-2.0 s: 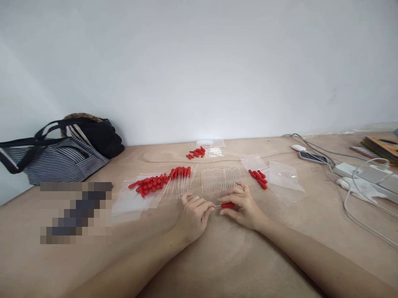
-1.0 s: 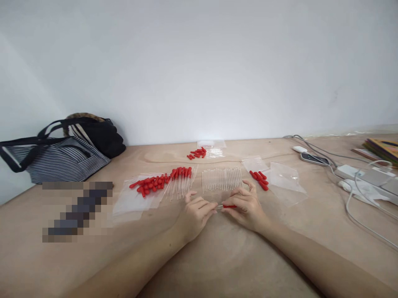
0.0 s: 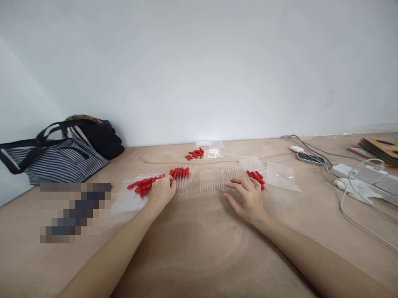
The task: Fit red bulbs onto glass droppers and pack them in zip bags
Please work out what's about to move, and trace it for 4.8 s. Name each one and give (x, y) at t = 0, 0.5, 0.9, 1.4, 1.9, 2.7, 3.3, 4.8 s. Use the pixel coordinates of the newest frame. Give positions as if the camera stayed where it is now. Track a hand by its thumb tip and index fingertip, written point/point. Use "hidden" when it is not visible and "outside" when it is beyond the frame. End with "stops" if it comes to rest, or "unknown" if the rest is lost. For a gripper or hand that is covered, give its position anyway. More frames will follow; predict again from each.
red rubber bulb: hidden hidden hidden (260, 177) (259, 176) (222, 204) (223, 208) (220, 200)
clear glass dropper tube: hidden hidden hidden (207, 197) (210, 209) (209, 207) (212, 208) (211, 204)
left hand: (173, 182)/(173, 182) (193, 176)/(191, 176) (197, 171)/(193, 169) (204, 197)/(203, 200) (207, 210)/(207, 208) (206, 206)/(206, 209) (207, 207)/(210, 210) (207, 205)/(209, 208)
right hand: (228, 193)/(227, 187) (230, 194)/(230, 195) (250, 178)/(250, 181) (255, 176)/(256, 175) (248, 176)/(251, 178) (221, 206)/(219, 207) (221, 209)/(220, 209) (218, 203)/(219, 205)

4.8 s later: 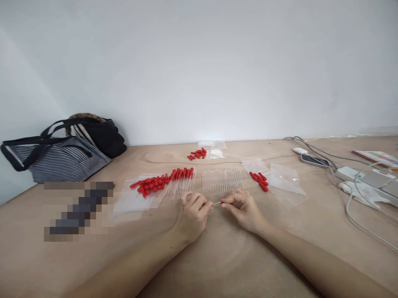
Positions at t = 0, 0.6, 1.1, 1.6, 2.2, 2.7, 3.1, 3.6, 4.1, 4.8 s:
red rubber bulb: (223, 201) (223, 202) (225, 205) (226, 205) (175, 172) hidden hidden hidden hidden hidden
left hand: (210, 205)/(212, 209) (209, 207)/(212, 212) (210, 206)/(213, 210) (211, 207)/(216, 210) (177, 179)/(179, 180) (194, 175)/(192, 174) (198, 171)/(195, 167) (201, 172)/(196, 170) (202, 174)/(198, 172) (210, 204)/(207, 209)
right hand: (222, 204)/(222, 206) (221, 205)/(221, 207) (220, 211)/(219, 205) (221, 210)/(222, 208) (228, 201)/(225, 197) (229, 198)/(227, 197) (230, 199)/(227, 198) (230, 199)/(227, 197) (247, 182)/(248, 184) (242, 192)/(243, 194)

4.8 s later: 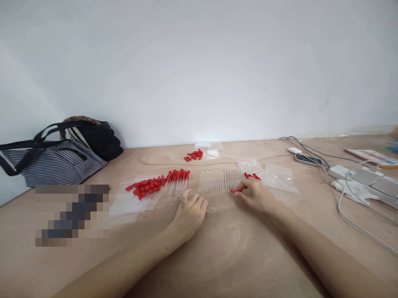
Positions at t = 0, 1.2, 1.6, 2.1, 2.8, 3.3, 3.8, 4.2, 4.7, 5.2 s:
red rubber bulb: (236, 191) (217, 209) (218, 207) (218, 209) (223, 207) (222, 208) (181, 169) (171, 174) hidden hidden
clear glass dropper tube: (208, 209) (209, 209) (210, 208) (210, 209) (212, 208) (212, 208) (173, 178) hidden hidden hidden
glass dropper with red bulb: hidden hidden hidden hidden hidden hidden (187, 180) (187, 180) (196, 182) (194, 183)
left hand: (206, 206)/(203, 210) (205, 207)/(207, 211) (206, 208)/(208, 213) (207, 209)/(210, 213) (210, 208)/(212, 212) (208, 208)/(211, 211) (173, 178)/(175, 177) (172, 181)/(173, 182) (191, 177)/(189, 178) (194, 173)/(190, 172)
right hand: (238, 192)/(239, 194) (217, 209)/(216, 212) (216, 210)/(217, 211) (215, 212)/(214, 213) (215, 211)/(215, 212) (217, 210)/(214, 212) (227, 195)/(226, 185) (225, 198)/(223, 190) (225, 200)/(222, 192) (238, 184)/(237, 184)

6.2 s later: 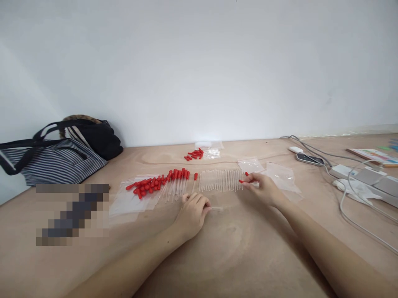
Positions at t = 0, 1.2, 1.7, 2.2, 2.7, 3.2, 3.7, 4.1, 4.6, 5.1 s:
red rubber bulb: (242, 181) (224, 209) (227, 207) (226, 210) (226, 204) (206, 182) (192, 175) hidden hidden hidden
clear glass dropper tube: (212, 208) (213, 210) (214, 208) (214, 209) (213, 207) (196, 191) hidden hidden hidden hidden
left hand: (208, 207)/(208, 210) (208, 207)/(211, 211) (209, 208)/(212, 211) (209, 208)/(213, 212) (209, 207)/(213, 211) (195, 192)/(197, 198) (190, 182)/(190, 183) (193, 182)/(192, 181) (170, 179)/(169, 181) (142, 183)/(139, 180)
right hand: (244, 183)/(245, 186) (222, 211)/(220, 213) (221, 213)/(221, 211) (218, 214)/(215, 213) (220, 210)/(219, 210) (223, 203)/(220, 190) (227, 200)/(222, 191) (228, 198)/(224, 190) (229, 199)/(224, 192) (229, 198)/(225, 196)

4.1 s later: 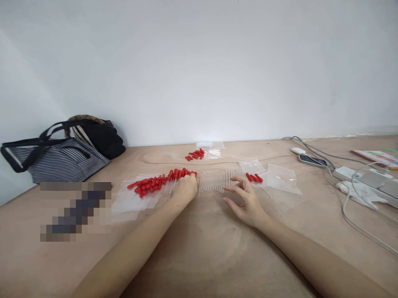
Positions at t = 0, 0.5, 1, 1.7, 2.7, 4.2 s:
red rubber bulb: hidden hidden (138, 181) (151, 170) (227, 195) (222, 202)
clear glass dropper tube: hidden hidden hidden hidden (202, 183) (210, 204)
left hand: (194, 182)/(193, 181) (171, 178)/(170, 180) (143, 182)/(141, 179) (150, 176)/(150, 174) (203, 179)/(197, 181) (203, 203)/(208, 206)
right hand: (228, 199)/(224, 190) (229, 199)/(224, 193) (229, 198)/(225, 197) (227, 198)/(223, 196) (226, 199)/(226, 198) (221, 205)/(218, 207)

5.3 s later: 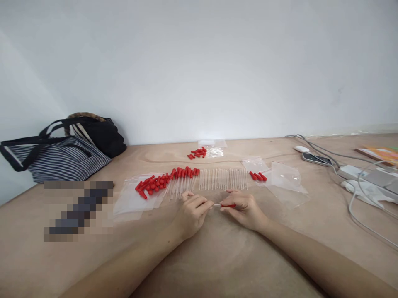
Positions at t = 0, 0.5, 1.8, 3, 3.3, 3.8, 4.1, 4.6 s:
red rubber bulb: (228, 205) (226, 206) (228, 181) (246, 170) stops
clear glass dropper tube: (215, 205) (215, 207) (222, 201) (249, 182) stops
red rubber bulb: hidden hidden (254, 176) (252, 174) (253, 174) (252, 169) (229, 194) (225, 203)
clear glass dropper tube: hidden hidden hidden hidden hidden (208, 190) (209, 203) (210, 205)
left hand: (209, 206)/(215, 208) (209, 206)/(215, 210) (215, 203)/(218, 207) (201, 179)/(197, 181) (202, 178)/(198, 179) (204, 192)/(204, 196) (203, 203)/(205, 208) (202, 204)/(206, 207)
right hand: (222, 209)/(220, 209) (222, 211)/(217, 210) (223, 195)/(222, 200) (253, 175)/(257, 178) (253, 175)/(256, 178) (252, 171)/(254, 177) (231, 197)/(225, 194) (223, 207)/(219, 207)

